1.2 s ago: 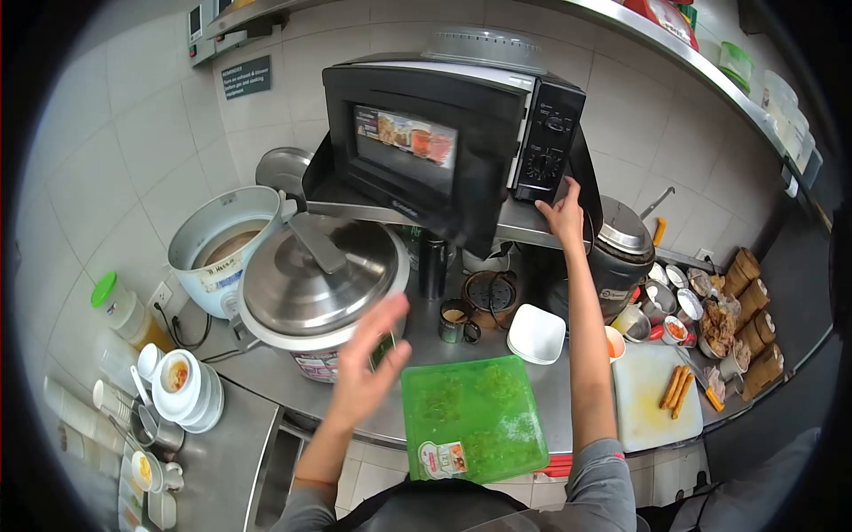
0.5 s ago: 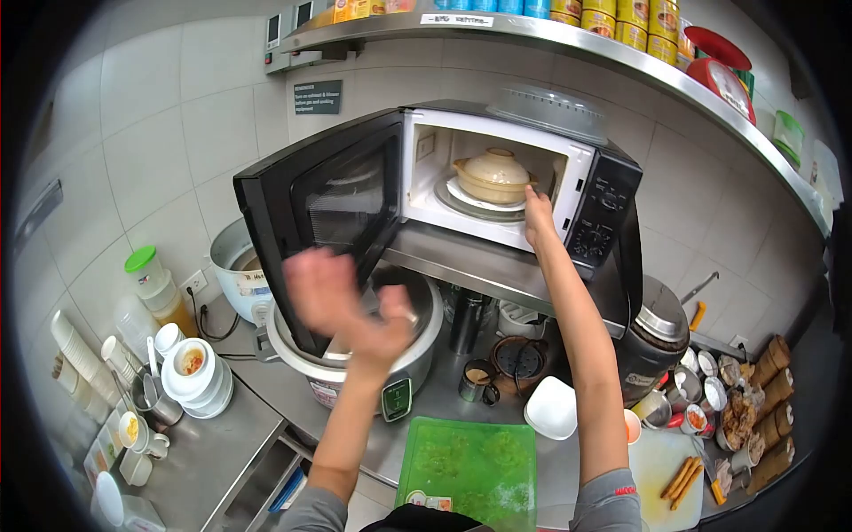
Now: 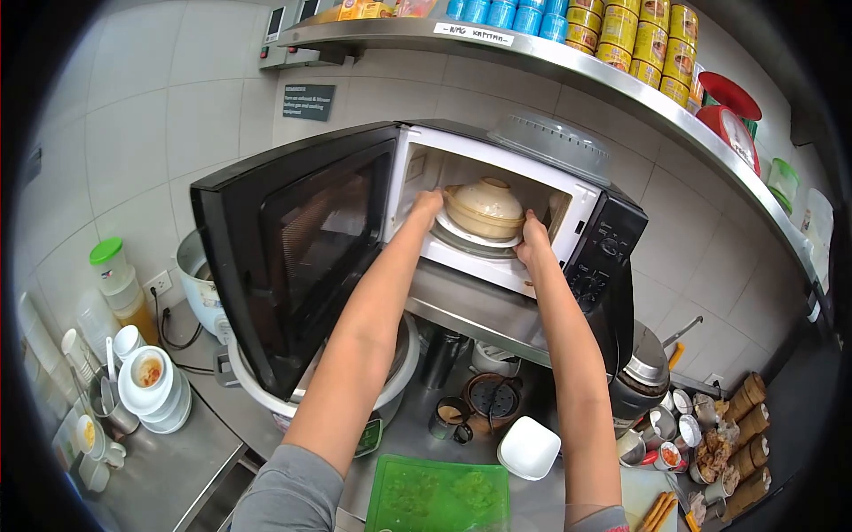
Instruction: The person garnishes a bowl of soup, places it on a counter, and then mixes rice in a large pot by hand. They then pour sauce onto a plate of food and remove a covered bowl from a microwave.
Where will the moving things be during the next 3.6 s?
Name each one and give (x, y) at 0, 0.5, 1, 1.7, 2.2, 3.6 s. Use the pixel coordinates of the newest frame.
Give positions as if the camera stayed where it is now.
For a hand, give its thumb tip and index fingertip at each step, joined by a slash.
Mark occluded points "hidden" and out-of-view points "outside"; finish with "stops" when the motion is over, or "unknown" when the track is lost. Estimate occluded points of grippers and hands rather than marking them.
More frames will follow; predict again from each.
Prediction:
lidded beige clay bowl on white plate: (485, 211) (487, 212) (483, 220) (489, 372) (412, 507) (141, 486)
left hand: (439, 187)/(428, 197) (450, 185)/(446, 193) (440, 195)/(439, 195) (437, 358)/(447, 343) (357, 514)/(349, 491) (143, 523)/(126, 500)
right hand: (528, 208)/(520, 214) (524, 214)/(519, 216) (521, 227)/(513, 222) (554, 356)/(535, 346) (465, 506)/(462, 479) (123, 377)/(102, 352)

